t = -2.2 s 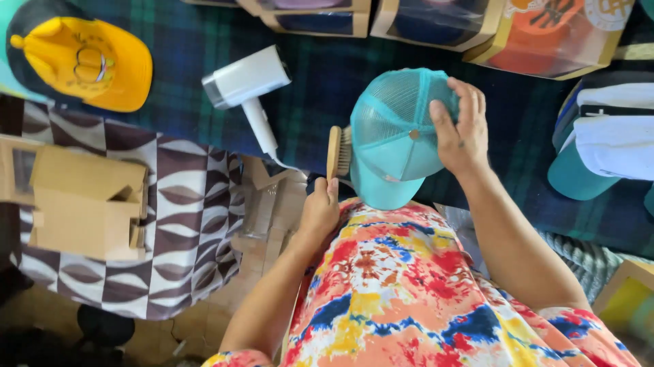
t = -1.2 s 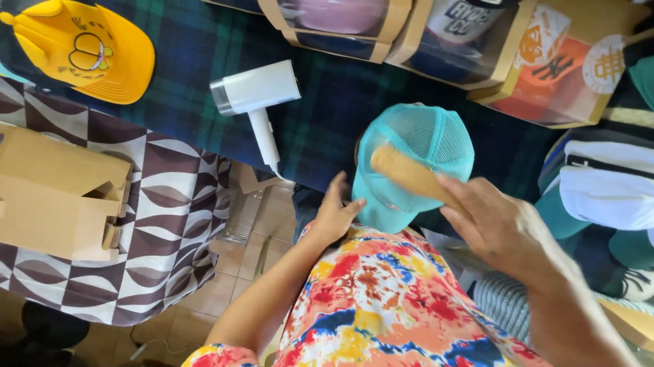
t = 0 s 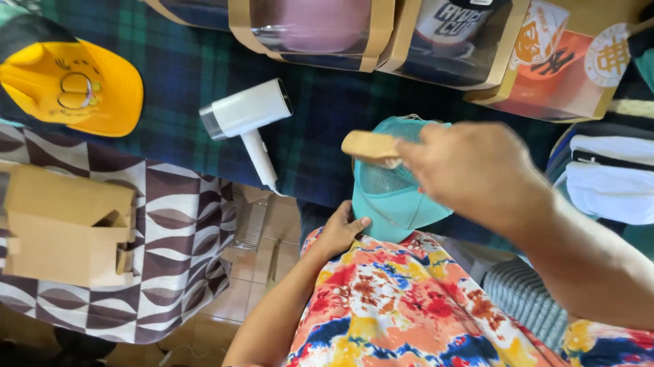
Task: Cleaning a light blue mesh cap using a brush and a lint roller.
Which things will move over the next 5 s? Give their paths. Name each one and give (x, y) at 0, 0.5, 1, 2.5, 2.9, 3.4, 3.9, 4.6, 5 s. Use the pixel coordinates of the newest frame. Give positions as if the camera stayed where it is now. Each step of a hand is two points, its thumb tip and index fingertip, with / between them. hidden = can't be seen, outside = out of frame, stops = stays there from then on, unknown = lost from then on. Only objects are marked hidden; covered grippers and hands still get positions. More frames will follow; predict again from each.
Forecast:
light blue mesh cap: (401, 179) (399, 179) (394, 178) (395, 172) (396, 174) (395, 168) (397, 168) (394, 165) (401, 166)
wooden brush: (382, 151) (434, 117) (461, 183) (365, 198) (459, 150) (441, 202) (460, 223) (390, 233) (373, 238)
left hand: (366, 217)/(359, 209) (362, 216)/(356, 205) (362, 216)/(355, 204) (360, 215)/(354, 203) (362, 214)/(356, 201) (357, 212)/(354, 201) (348, 205)/(352, 203) (345, 204)/(351, 203) (339, 197)/(353, 206)
right hand: (412, 149)/(410, 142) (471, 132)/(461, 118) (466, 196)/(459, 186) (406, 195)/(394, 190) (459, 190)/(466, 176) (449, 228)/(456, 225) (458, 247)/(467, 243) (419, 239)/(420, 237) (399, 257)/(404, 248)

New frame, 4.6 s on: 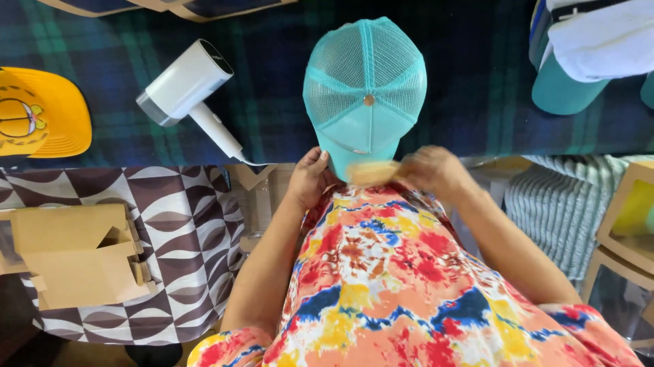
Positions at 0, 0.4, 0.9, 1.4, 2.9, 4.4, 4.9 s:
light blue mesh cap: (365, 98) (371, 96) (374, 94) (367, 98) (370, 93) (379, 93) (369, 91)
wooden brush: (380, 172) (358, 179) (370, 163) (416, 151) (428, 38) (449, 85) (438, 106)
left hand: (326, 154)/(332, 151) (316, 148)/(333, 154) (318, 146)/(337, 149) (326, 151)/(332, 154) (383, 136)/(364, 105) stops
right hand: (412, 170)/(413, 167) (388, 190)/(393, 180) (392, 179)/(397, 170) (439, 160)/(437, 156) (443, 78)/(452, 79) (450, 116)/(436, 128) (447, 128)/(436, 138)

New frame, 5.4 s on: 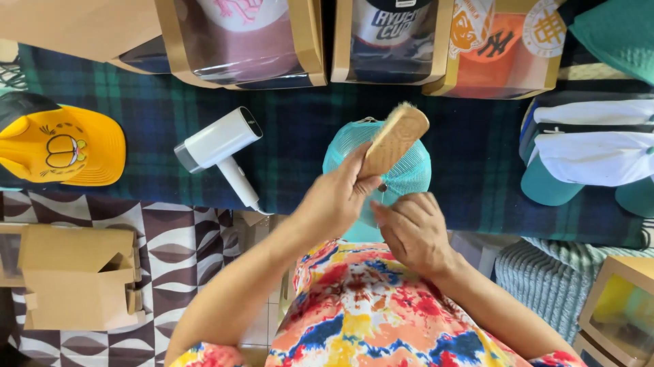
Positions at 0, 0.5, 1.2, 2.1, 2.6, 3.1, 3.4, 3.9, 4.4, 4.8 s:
wooden brush: (389, 146) (407, 119) (336, 123) (316, 186) (354, 157) (333, 129) (353, 178) (309, 210) (301, 180) (283, 172)
left hand: (380, 183)/(374, 150) (390, 127)/(369, 133) (330, 147)/(314, 156) (315, 210)/(318, 218) (346, 179)/(329, 183) (317, 138)/(306, 149) (338, 206)/(329, 210) (311, 225)/(310, 234) (302, 198)/(295, 199) (293, 193)/(298, 195)
right hand: (376, 220)/(378, 198) (379, 217)/(378, 210) (377, 215)/(377, 208) (384, 217)/(378, 207) (385, 219)/(379, 208) (385, 220)/(380, 209) (383, 221)/(380, 208) (383, 218)/(380, 208) (387, 216)/(398, 201) (400, 216)/(417, 196)

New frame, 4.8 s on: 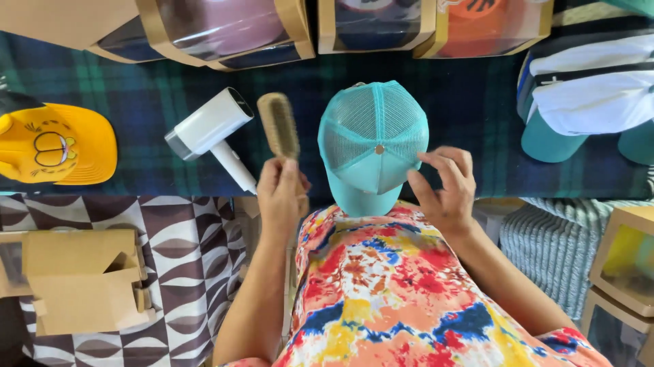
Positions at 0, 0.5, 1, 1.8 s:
light blue mesh cap: (373, 146) (373, 146) (375, 145) (285, 115)
wooden brush: (281, 136) (480, 136) (458, 140) (458, 140)
left hand: (294, 161)/(299, 163) (345, 176)/(351, 172) (327, 153)/(320, 138) (239, 122)/(244, 110)
right hand: (404, 174)/(421, 150) (464, 140)/(487, 124) (441, 120)/(419, 111) (342, 78)/(335, 83)

